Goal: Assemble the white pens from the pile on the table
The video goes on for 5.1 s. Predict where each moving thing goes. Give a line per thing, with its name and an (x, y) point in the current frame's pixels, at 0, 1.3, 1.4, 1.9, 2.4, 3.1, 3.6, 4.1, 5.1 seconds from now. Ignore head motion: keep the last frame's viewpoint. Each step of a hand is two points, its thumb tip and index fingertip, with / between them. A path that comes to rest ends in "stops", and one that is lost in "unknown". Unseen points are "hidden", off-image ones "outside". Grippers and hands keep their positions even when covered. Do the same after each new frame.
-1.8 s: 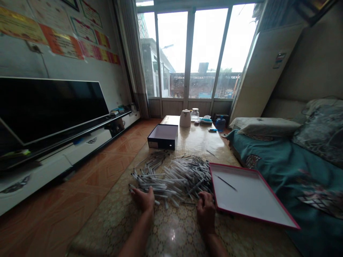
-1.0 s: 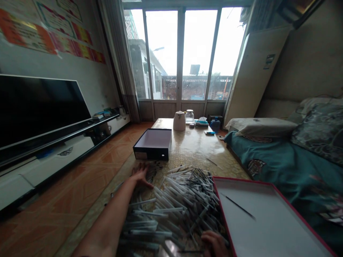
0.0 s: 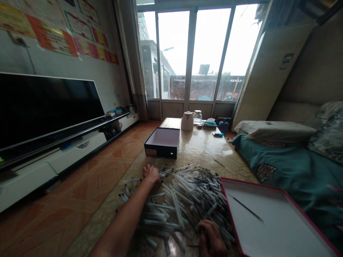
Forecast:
white pen: hidden hidden hidden hidden outside outside outside (172, 245) (183, 246)
right hand: (205, 231)/(199, 226) (202, 236)/(197, 234) (202, 237)/(197, 235) (204, 236)/(200, 231) (204, 236)/(199, 231) outside outside (212, 228)/(211, 232) (208, 253)/outside

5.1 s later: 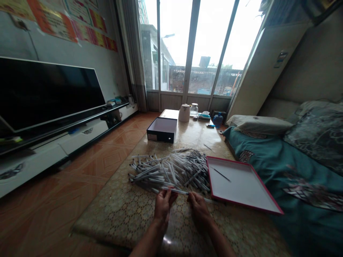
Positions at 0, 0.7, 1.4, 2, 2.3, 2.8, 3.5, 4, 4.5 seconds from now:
left hand: (173, 188)/(172, 188) (173, 189)/(173, 189) (172, 189)/(172, 188) (172, 189)/(172, 189) (172, 189)/(172, 189) (172, 189)/(172, 188) (172, 189)/(172, 189) (169, 188)/(170, 189) (164, 189)/(165, 189)
right hand: (190, 193)/(189, 202) (188, 196)/(187, 200) (191, 193)/(189, 201) (190, 195)/(188, 198) (190, 195)/(187, 199) (190, 195)/(187, 196) (190, 196)/(187, 196) (197, 195)/(196, 194) (200, 194)/(197, 194)

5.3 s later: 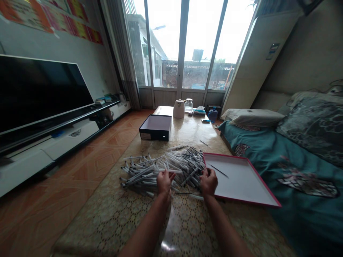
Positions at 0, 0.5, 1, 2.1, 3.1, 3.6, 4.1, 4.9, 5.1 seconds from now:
white pen: hidden hidden (158, 169) (174, 210) (171, 198) (171, 195) stops
left hand: (167, 168)/(168, 170) (161, 177)/(162, 176) (161, 174)/(165, 174) (173, 212)/(171, 212) (171, 186)/(172, 186) (168, 193)/(167, 193) stops

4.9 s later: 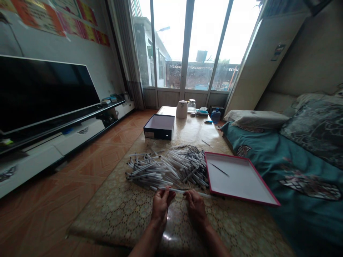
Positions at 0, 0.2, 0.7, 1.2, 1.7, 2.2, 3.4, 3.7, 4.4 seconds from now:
white pen: hidden hidden hidden hidden hidden hidden (137, 176) (171, 191) (178, 191)
left hand: (170, 187)/(170, 188) (170, 188)/(170, 188) (171, 187)/(170, 188) (170, 187)/(169, 188) (171, 188)/(170, 188) (166, 187)/(166, 188) (145, 176)/(147, 174) (168, 193)/(172, 191) (176, 194)/(176, 195)
right hand: (187, 193)/(184, 196) (187, 194)/(184, 193) (187, 194)/(184, 194) (188, 194)/(185, 193) (188, 194)/(186, 195) (207, 189)/(205, 191) (197, 188)/(195, 187) (190, 193)/(187, 188) (182, 193)/(184, 196)

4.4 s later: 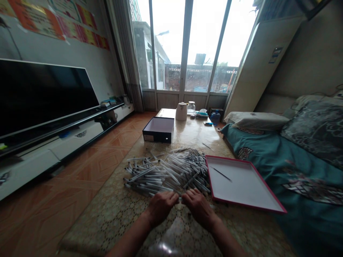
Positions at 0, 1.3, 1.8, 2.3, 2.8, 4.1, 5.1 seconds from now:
white pen: (178, 198) (153, 183) (171, 192) (173, 198) stops
left hand: (177, 202)/(176, 203) (160, 180)/(160, 184) (168, 187)/(166, 186) (170, 196)/(168, 195) stops
right hand: (183, 200)/(185, 203) (208, 178)/(207, 181) (193, 179)/(191, 185) (187, 201)/(187, 210) (190, 203)/(188, 210) (188, 204)/(186, 205) (190, 205)/(186, 204)

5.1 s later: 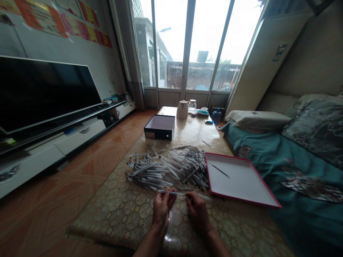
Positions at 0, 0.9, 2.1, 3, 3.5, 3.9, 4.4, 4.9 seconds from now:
white pen: hidden hidden (159, 180) (174, 198) (156, 184) (172, 195) stops
right hand: (188, 198)/(185, 197) (202, 162)/(203, 159) (188, 197)/(183, 197) (182, 207)/(181, 210) (203, 182)/(204, 187) (195, 166)/(194, 163) (186, 195)/(184, 206) (186, 196)/(184, 198)

